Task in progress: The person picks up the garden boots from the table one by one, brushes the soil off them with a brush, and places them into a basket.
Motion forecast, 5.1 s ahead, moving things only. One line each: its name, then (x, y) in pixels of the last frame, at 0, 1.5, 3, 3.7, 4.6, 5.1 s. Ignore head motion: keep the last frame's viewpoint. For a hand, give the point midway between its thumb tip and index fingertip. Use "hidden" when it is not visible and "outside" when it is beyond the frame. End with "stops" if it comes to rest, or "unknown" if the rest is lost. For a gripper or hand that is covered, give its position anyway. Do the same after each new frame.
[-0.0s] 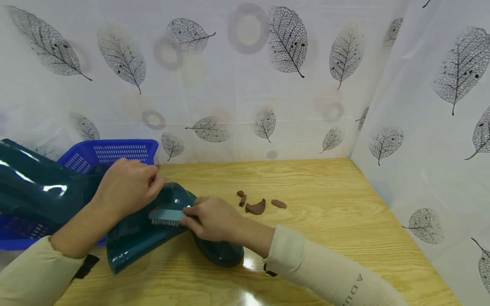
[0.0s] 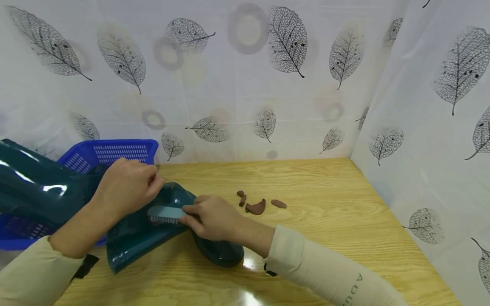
light blue brush: (170, 214) (174, 221) (224, 205) (264, 192) (291, 194) (288, 196)
left hand: (150, 182) (146, 182) (140, 181) (139, 185) (140, 219) (123, 256)
right hand: (179, 215) (182, 223) (230, 206) (270, 196) (296, 199) (294, 200)

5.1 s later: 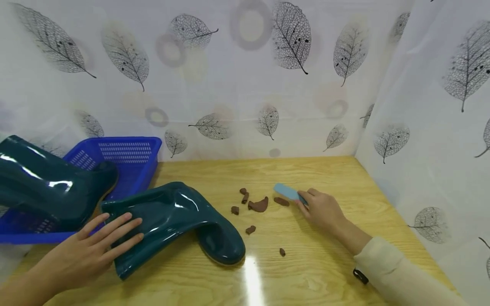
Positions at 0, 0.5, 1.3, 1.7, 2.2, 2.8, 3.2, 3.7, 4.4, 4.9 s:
dark green rubber boot: (175, 219) (180, 214) (183, 209) (159, 185) (102, 166) (68, 169) (79, 181) (87, 186) (86, 189) (126, 189)
light blue brush: (291, 194) (291, 197) (298, 196) (298, 196) (298, 197) (299, 198) (300, 198) (301, 196) (305, 196) (306, 195)
left hand: (126, 251) (120, 221) (156, 167) (127, 136) (47, 86) (4, 89) (38, 120) (50, 135) (88, 130) (121, 139)
right hand: (297, 199) (297, 201) (304, 203) (305, 203) (305, 204) (307, 205) (307, 205) (309, 204) (312, 203) (313, 202)

